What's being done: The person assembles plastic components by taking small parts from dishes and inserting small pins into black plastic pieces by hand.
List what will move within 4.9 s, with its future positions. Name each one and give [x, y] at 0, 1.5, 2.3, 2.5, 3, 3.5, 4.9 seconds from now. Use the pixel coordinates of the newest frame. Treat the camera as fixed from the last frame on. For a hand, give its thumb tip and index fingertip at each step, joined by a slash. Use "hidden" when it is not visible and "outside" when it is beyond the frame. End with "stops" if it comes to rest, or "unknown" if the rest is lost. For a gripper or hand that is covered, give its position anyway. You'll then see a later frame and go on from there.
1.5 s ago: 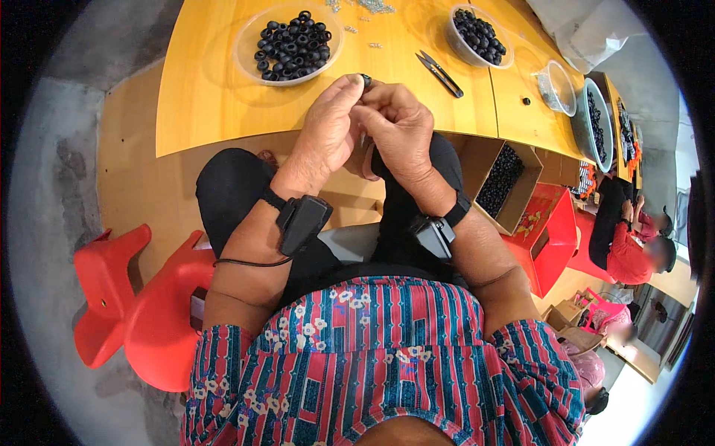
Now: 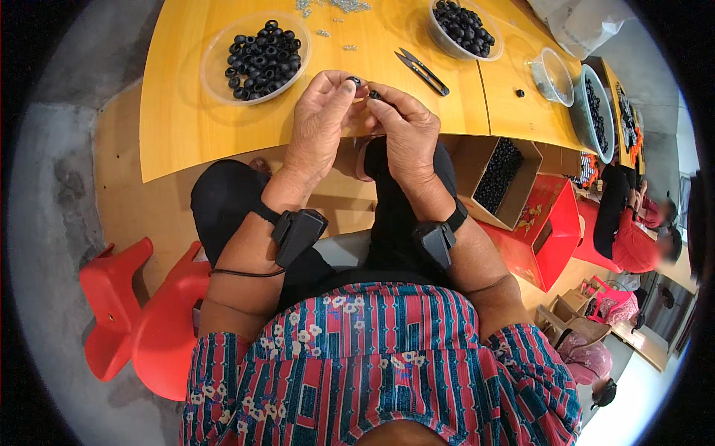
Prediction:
black plastic ring-shaped shell: [354, 83] [357, 93] stops
left hand: [347, 83]/[354, 80] [352, 96]/[360, 93] [354, 98]/[362, 94] [355, 97]/[362, 95] [355, 99]/[362, 97] [355, 96]/[363, 91] [353, 97]/[359, 96]

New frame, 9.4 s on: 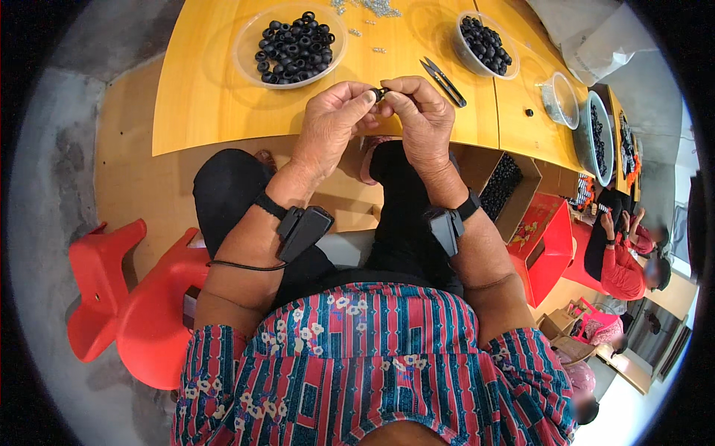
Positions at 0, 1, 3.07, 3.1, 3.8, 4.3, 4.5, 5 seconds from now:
left hand: [369, 96]/[377, 97] [368, 97]/[379, 97] [368, 96]/[373, 89] [367, 96]/[372, 88] [367, 98]/[370, 85] [382, 105]/[382, 79] [386, 104]/[385, 82] [383, 105]/[378, 86]
right hand: [389, 96]/[385, 90] [387, 96]/[390, 90] [385, 89]/[377, 80] [385, 90]/[377, 79] [387, 89]/[375, 68] [382, 106]/[388, 63] [381, 106]/[380, 69] [379, 106]/[376, 79]

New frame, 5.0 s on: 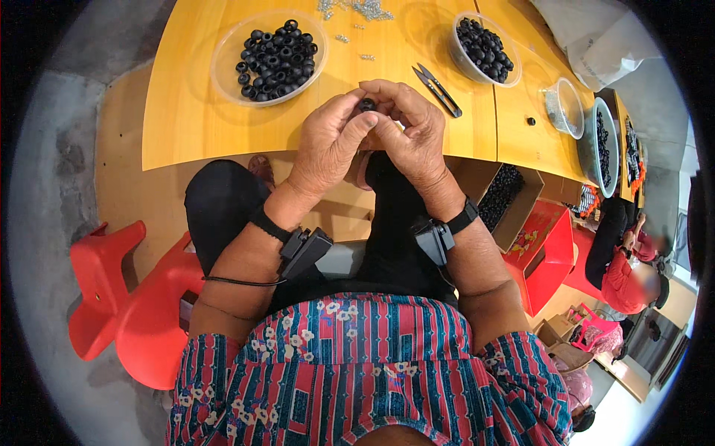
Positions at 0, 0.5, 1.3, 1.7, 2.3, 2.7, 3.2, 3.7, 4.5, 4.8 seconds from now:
black plastic ring-shaped shell: [366, 106] [376, 103] [371, 88] stops
left hand: [375, 116]/[372, 96] [372, 111]/[374, 100] [367, 94]/[369, 87] [373, 95]/[374, 93] [373, 94]/[374, 91] [368, 95]/[369, 90] [374, 98]/[371, 90] stops
right hand: [372, 116]/[368, 89] [390, 100]/[373, 79] [385, 83]/[374, 83] [388, 83]/[380, 81] [386, 84]/[381, 84] [384, 86]/[379, 88] [389, 84]/[380, 92] [389, 85]/[378, 82] stops

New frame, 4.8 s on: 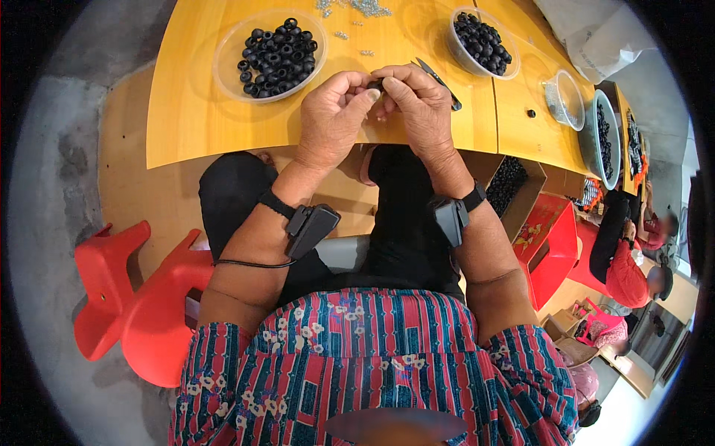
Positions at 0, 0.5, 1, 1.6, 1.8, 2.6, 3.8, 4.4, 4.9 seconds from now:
black plastic ring-shaped shell: [375, 86] [375, 85] [375, 87] [372, 82] [372, 83] [375, 92] [366, 104] [365, 101] [370, 99]
left hand: [374, 93]/[374, 87] [373, 92]/[374, 87] [374, 94]/[374, 86] [370, 92]/[369, 78] [371, 92]/[372, 79] [381, 106]/[381, 83] [357, 91]/[371, 86] [359, 92]/[364, 80] [378, 110]/[377, 92]
right hand: [388, 82]/[377, 78] [389, 81]/[379, 80] [389, 82]/[378, 79] [391, 74]/[376, 95] [389, 76]/[377, 95] [374, 102]/[377, 90] [363, 115]/[365, 98] [362, 112]/[368, 90] [370, 107]/[370, 93]

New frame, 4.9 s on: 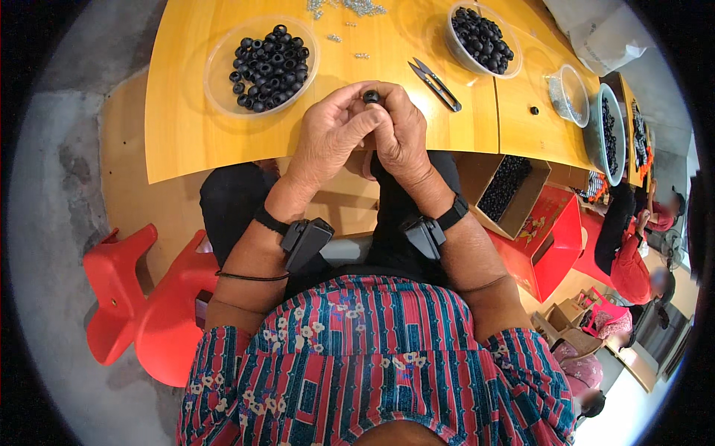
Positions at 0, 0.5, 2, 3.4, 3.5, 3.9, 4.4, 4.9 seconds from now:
black plastic ring-shaped shell: [372, 98] [369, 106] [385, 98] [374, 96] [370, 95] [365, 100] [369, 92] [373, 84]
left hand: [380, 109]/[379, 90] [376, 117]/[373, 97] [384, 118]/[384, 92] [371, 101]/[378, 89] [373, 101]/[378, 90] [371, 107]/[374, 97] [369, 98]/[371, 88] [371, 96]/[372, 80]
right hand: [372, 106]/[372, 92] [370, 113]/[370, 101] [400, 93]/[381, 109] [386, 92]/[374, 106] [381, 95]/[370, 105] [374, 102]/[367, 103] [373, 93]/[366, 91] [388, 81]/[376, 98]

